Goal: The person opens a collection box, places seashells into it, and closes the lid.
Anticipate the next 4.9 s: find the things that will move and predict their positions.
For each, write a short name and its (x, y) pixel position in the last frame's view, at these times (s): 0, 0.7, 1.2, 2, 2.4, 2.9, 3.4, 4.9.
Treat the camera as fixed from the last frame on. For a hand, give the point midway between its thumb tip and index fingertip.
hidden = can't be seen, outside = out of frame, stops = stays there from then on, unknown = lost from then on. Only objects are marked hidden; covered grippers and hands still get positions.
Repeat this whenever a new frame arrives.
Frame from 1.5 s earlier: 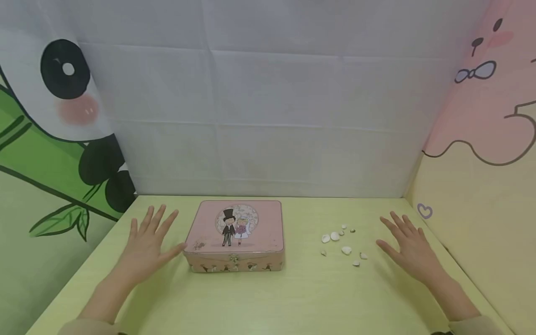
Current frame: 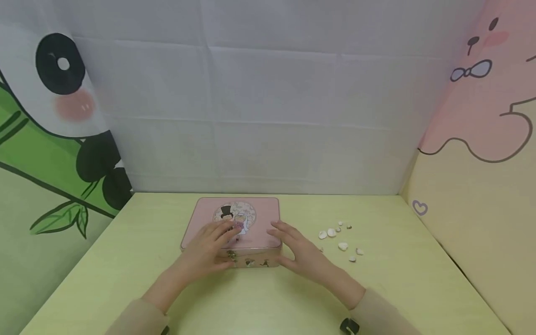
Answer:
right hand: (264, 244) (261, 246) (261, 246) (258, 248) (243, 258) (230, 265) (228, 264) (224, 260)

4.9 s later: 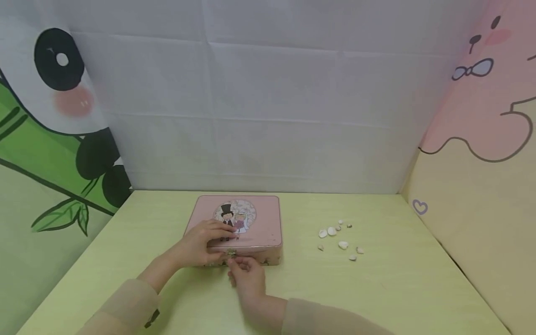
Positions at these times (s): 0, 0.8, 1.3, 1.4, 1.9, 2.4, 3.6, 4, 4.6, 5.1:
left hand: (224, 245) (223, 245) (225, 247) (225, 247) (225, 248) (226, 245) (227, 241) (227, 235) (217, 219) (214, 201)
right hand: (224, 259) (226, 261) (249, 268) (256, 267) (274, 251) (270, 241) (269, 239) (270, 234) stops

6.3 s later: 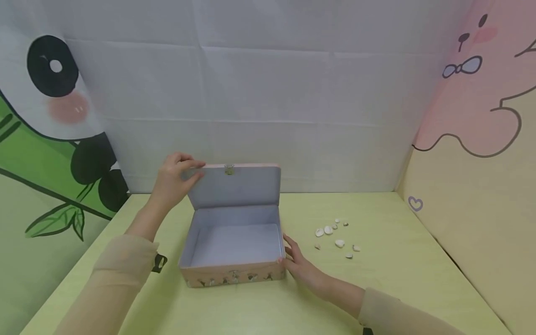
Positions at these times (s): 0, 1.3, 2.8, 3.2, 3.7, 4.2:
left hand: (197, 170) (182, 167) (191, 194) (192, 200) (195, 201) (197, 202)

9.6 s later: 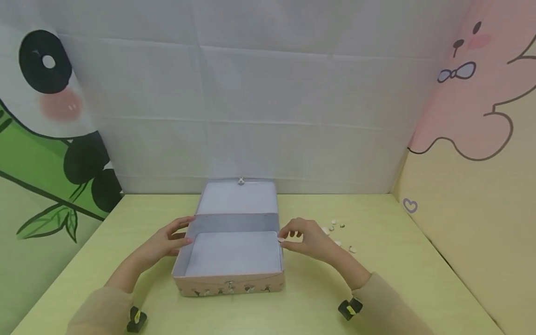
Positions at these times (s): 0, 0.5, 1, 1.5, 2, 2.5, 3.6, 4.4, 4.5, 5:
small white seashell with dark edge: (281, 240) (267, 242) (249, 245) stops
tiny pale seashell: (313, 248) (313, 248) (313, 248) (313, 248) (313, 248) (315, 248) (296, 234) (269, 261) stops
right hand: (273, 241) (259, 244) (271, 233) (297, 236) (306, 244) (307, 249) (288, 236) (265, 238) (266, 236) (287, 227)

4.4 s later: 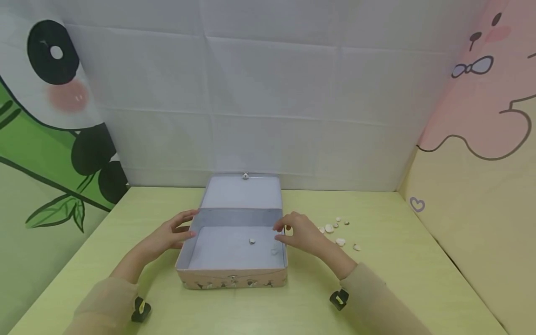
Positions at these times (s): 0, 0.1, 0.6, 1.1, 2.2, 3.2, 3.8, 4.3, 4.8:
small cream seashell: (357, 247) (357, 247) (357, 247) (357, 247) (357, 247) (353, 240) (325, 234) (294, 229) (272, 233)
right hand: (268, 234) (269, 232) (290, 224) (322, 224) (346, 244) (342, 241) (315, 235) (285, 231) (265, 233)

